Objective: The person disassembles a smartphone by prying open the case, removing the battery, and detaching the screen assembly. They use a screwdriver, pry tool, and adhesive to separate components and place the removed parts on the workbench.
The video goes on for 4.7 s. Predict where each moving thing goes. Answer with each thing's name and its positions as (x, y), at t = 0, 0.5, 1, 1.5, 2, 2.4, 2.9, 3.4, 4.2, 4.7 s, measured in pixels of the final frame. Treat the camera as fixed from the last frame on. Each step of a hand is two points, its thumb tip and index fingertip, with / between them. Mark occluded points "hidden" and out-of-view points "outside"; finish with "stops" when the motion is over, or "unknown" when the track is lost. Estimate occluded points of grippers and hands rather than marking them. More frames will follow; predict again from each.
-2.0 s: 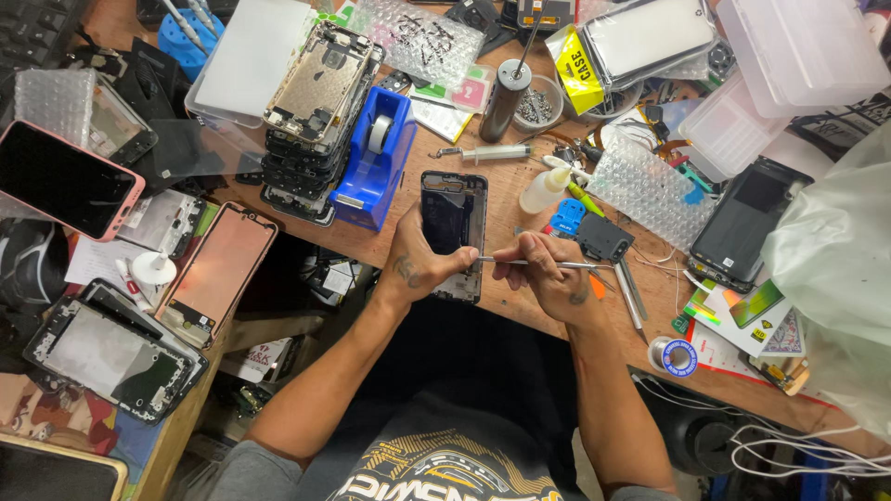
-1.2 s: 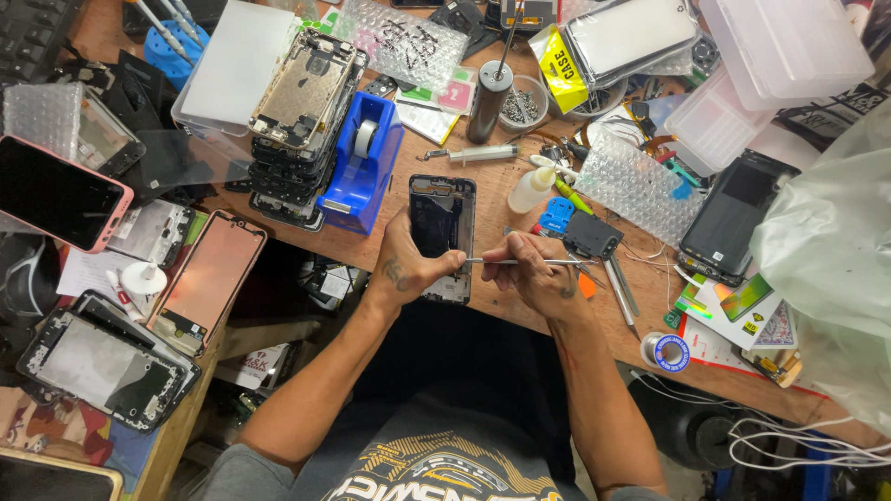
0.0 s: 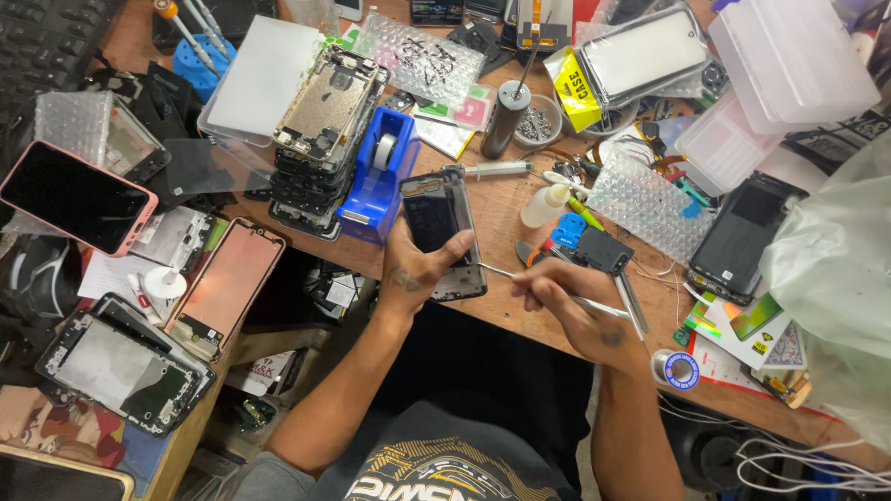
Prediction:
opened smartphone frame: (443, 234) (464, 235) (490, 307) (461, 242) (450, 232) (444, 234) (439, 240) (447, 234) (449, 232) (457, 233)
thin metal pry tool: (554, 291) (541, 305) (573, 273) (544, 277) (543, 282) (539, 261) (519, 268) stops
orange and black utility knife: (536, 257) (536, 257) (536, 257) (536, 257) (536, 257) (536, 257) (552, 250) (520, 240) (485, 220) (488, 221)
black phone battery: (434, 221) (458, 235) (483, 318) (462, 257) (456, 247) (454, 251) (449, 254) (457, 250) stops
left hand: (471, 236)/(448, 207) (439, 268)/(443, 219) (489, 306)/(492, 284) (445, 233)/(452, 235) (440, 229)/(438, 223) (434, 240)/(430, 228) (417, 241)/(423, 224) (458, 245)/(442, 235) (462, 246)/(449, 237) (477, 256)/(457, 250)
right hand: (542, 283)/(522, 285) (510, 292)/(514, 276) (535, 268)/(525, 258) (560, 292)/(546, 260) (545, 297)/(548, 278) (534, 288)/(533, 261) (559, 283)/(568, 262) (528, 279)/(529, 246) (513, 268)/(511, 228) (507, 276)/(506, 234)

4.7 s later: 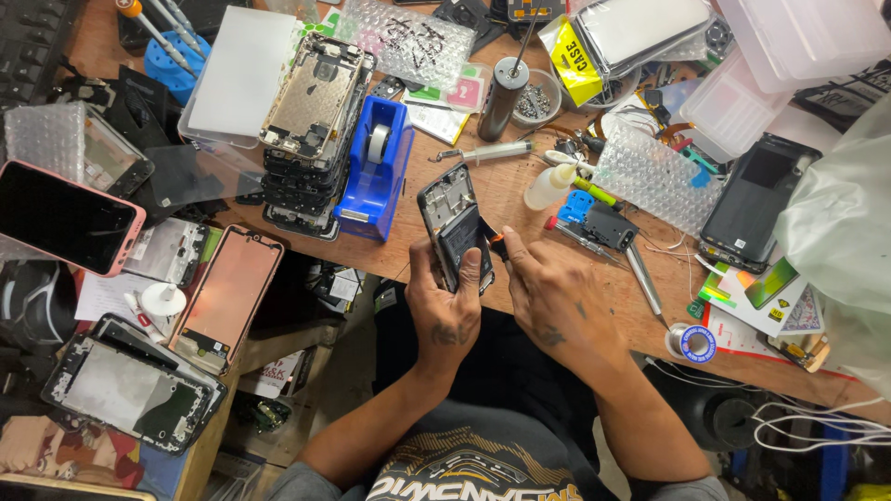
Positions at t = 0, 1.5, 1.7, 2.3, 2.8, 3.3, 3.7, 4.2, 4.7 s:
opened smartphone frame: (457, 230) (442, 236) (448, 239) (448, 236) (453, 230) (445, 230) stops
orange and black utility knife: (500, 245) (523, 259) (521, 263) (528, 260) (518, 274) (559, 271) (534, 282) (504, 266) (499, 272)
black phone battery: (464, 244) (448, 254) (452, 257) (452, 254) (455, 248) (453, 248) (447, 246) stops
left hand: (478, 252)/(458, 247) (434, 229)/(443, 226) (437, 226)/(452, 227) (454, 230)/(453, 212) (449, 222)/(456, 205) (440, 225)/(446, 218) (438, 230)/(437, 226) (445, 242)/(435, 232) (464, 240)/(445, 228)
right hand: (510, 270)/(507, 227) (512, 265)/(495, 226) (517, 263)/(495, 242) (511, 263)/(499, 237) (520, 277)/(501, 257) (542, 274)/(546, 239) (514, 280)/(511, 244) (516, 284)/(502, 238) (502, 270)/(497, 245)

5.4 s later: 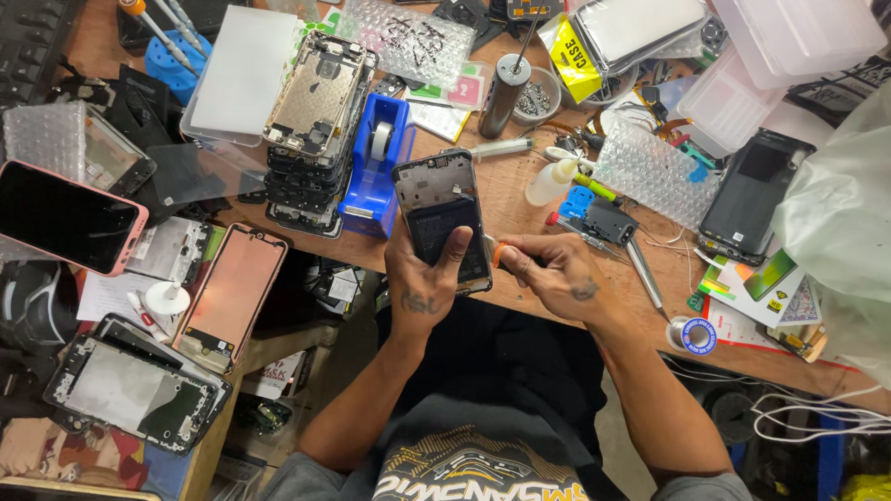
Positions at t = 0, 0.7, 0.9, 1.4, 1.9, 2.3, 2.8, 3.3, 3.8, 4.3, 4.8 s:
opened smartphone frame: (443, 224) (438, 217) (445, 224) (433, 225) (431, 226) (441, 228) (443, 227) (454, 233) (456, 238) (451, 230) (445, 233)
thin metal pry tool: (504, 243) (504, 243) (504, 243) (523, 250) (517, 253) (596, 254) (558, 239) (558, 254) (579, 236) (558, 262) (562, 254)
orange and black utility knife: (501, 256) (549, 239) (556, 226) stops
left hand: (470, 228)/(451, 215) (435, 208)/(435, 192) (436, 217)/(438, 191) (435, 228)/(433, 224) (435, 225)/(430, 224) (439, 228)/(438, 218) (445, 227)/(441, 216) (468, 230)/(455, 212) (465, 240)/(466, 226) (464, 223)/(452, 217) (453, 227)/(450, 207)
right hand: (503, 254)/(490, 241) (548, 257)/(548, 223) (537, 238)/(539, 210) (540, 267)/(533, 245) (529, 272)/(526, 233) (562, 241)/(566, 227) (531, 233)/(544, 219) (529, 245)/(542, 237) (556, 232)/(559, 228) (523, 252)/(535, 243) (544, 236)/(546, 231)

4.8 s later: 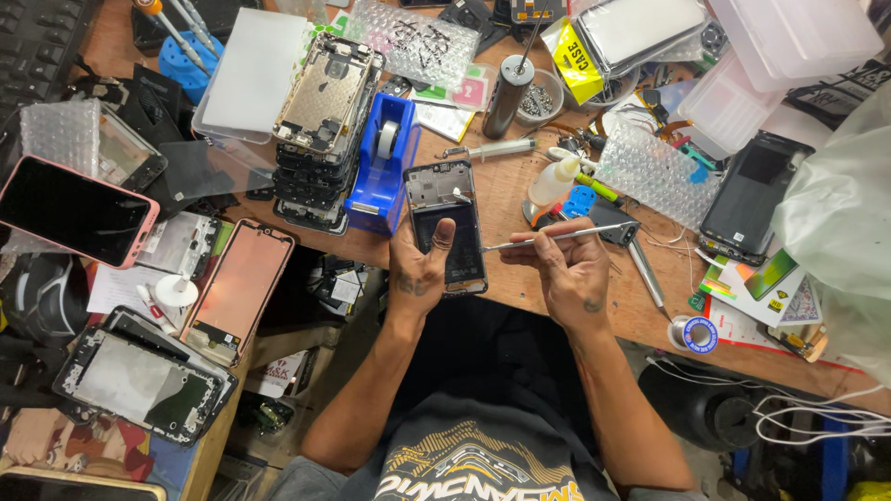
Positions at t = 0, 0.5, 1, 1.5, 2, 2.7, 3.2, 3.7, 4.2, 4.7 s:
thin metal pry tool: (560, 237) (556, 251) (552, 251) (548, 240) (545, 253) (544, 243) (554, 220) (559, 225) (553, 217) (565, 222)
left hand: (454, 221)/(451, 203) (457, 216)/(454, 207) (452, 214)/(447, 208) (443, 209)/(450, 210) (440, 206)/(434, 196) (431, 207)/(448, 208) (444, 220)/(447, 216) (492, 253)/(451, 208) (491, 268)/(469, 227) (489, 260)/(457, 210)
right hand: (542, 232)/(544, 227) (530, 252)/(536, 246) (531, 251)/(535, 247) (535, 241)/(535, 235) (526, 252)/(532, 247) (534, 241)/(532, 234) (522, 217)/(530, 212) (527, 219)/(536, 215) (538, 214)/(539, 210) (541, 221)/(547, 215)

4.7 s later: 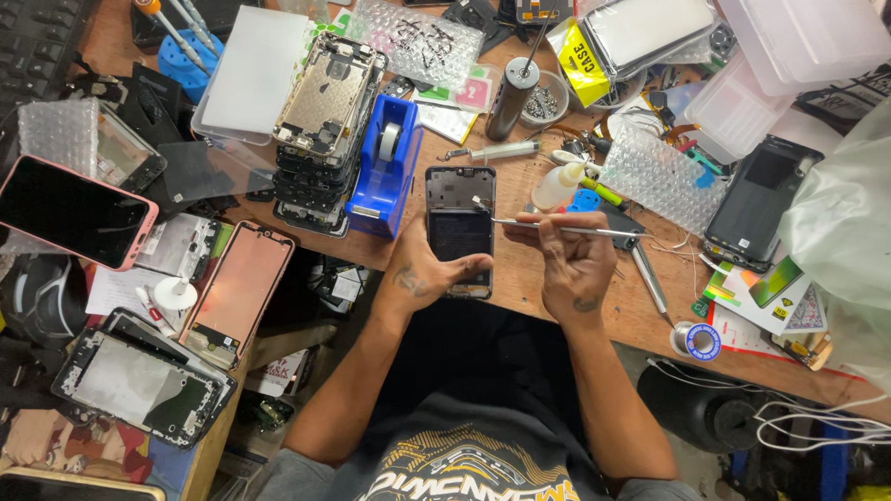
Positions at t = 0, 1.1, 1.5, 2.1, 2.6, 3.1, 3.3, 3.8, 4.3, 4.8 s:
thin metal pry tool: (571, 228) (552, 255) (563, 249) (552, 242) (552, 257) (511, 294) (548, 253) (573, 265) (542, 259) (552, 237)
black phone battery: (459, 239) (463, 240) (460, 238) (459, 245) (463, 247) (462, 239) (459, 238) (446, 233) stops
left hand: (492, 265)/(461, 213) (495, 259)/(442, 210) (500, 252)/(449, 203) (494, 258)/(450, 213) (500, 268)/(444, 220) (498, 252)/(439, 208) (499, 249)/(441, 199) (488, 230)/(450, 197) (488, 229)/(446, 191) (479, 228)/(426, 176)
right hand: (546, 226)/(552, 221) (512, 248)/(522, 241) (527, 241)/(534, 239) (524, 244)/(529, 247) (510, 257)/(514, 257) (494, 274)/(495, 269) (512, 249)/(517, 244) (550, 260)/(549, 251) (507, 253)/(511, 246) (522, 234)/(516, 237)

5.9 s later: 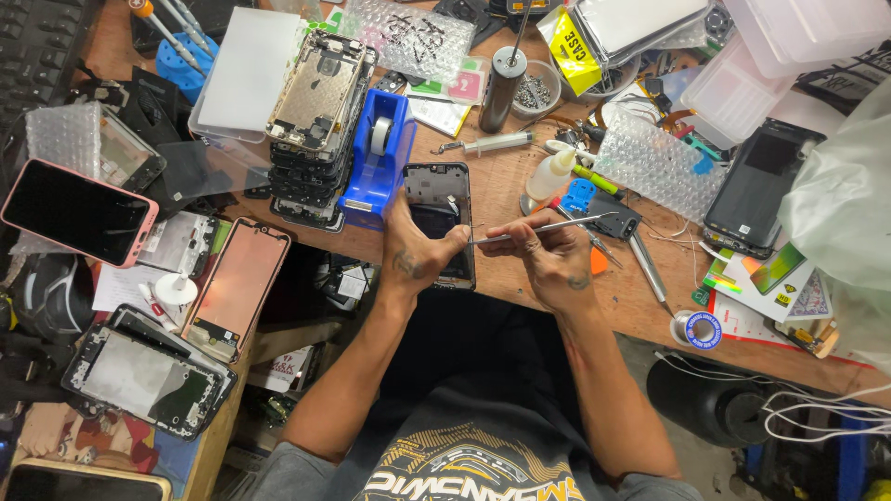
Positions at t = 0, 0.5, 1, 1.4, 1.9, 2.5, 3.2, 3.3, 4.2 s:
thin metal pry tool: (543, 228) (532, 249) (540, 233) (538, 231) (546, 251) (519, 227) (483, 194) stops
black phone battery: (434, 225) (433, 222) (434, 226) (434, 226) (441, 228) (463, 228) (465, 245) (468, 243) (459, 236)
left hand: (466, 228)/(430, 176) (465, 223)/(433, 183) (465, 226)/(427, 170) (462, 231)/(431, 175) (475, 211)/(441, 189) (435, 222)/(423, 187) (468, 235)/(464, 192) (473, 231)/(469, 197) (406, 217)/(473, 181)
right hand: (519, 227)/(508, 232) (491, 244)/(491, 239) (512, 232)/(503, 234) (518, 229)/(506, 231) (538, 243)/(550, 229) (451, 257)/(481, 194) (446, 294)/(473, 232) (451, 291)/(479, 235) (447, 265)/(470, 222)

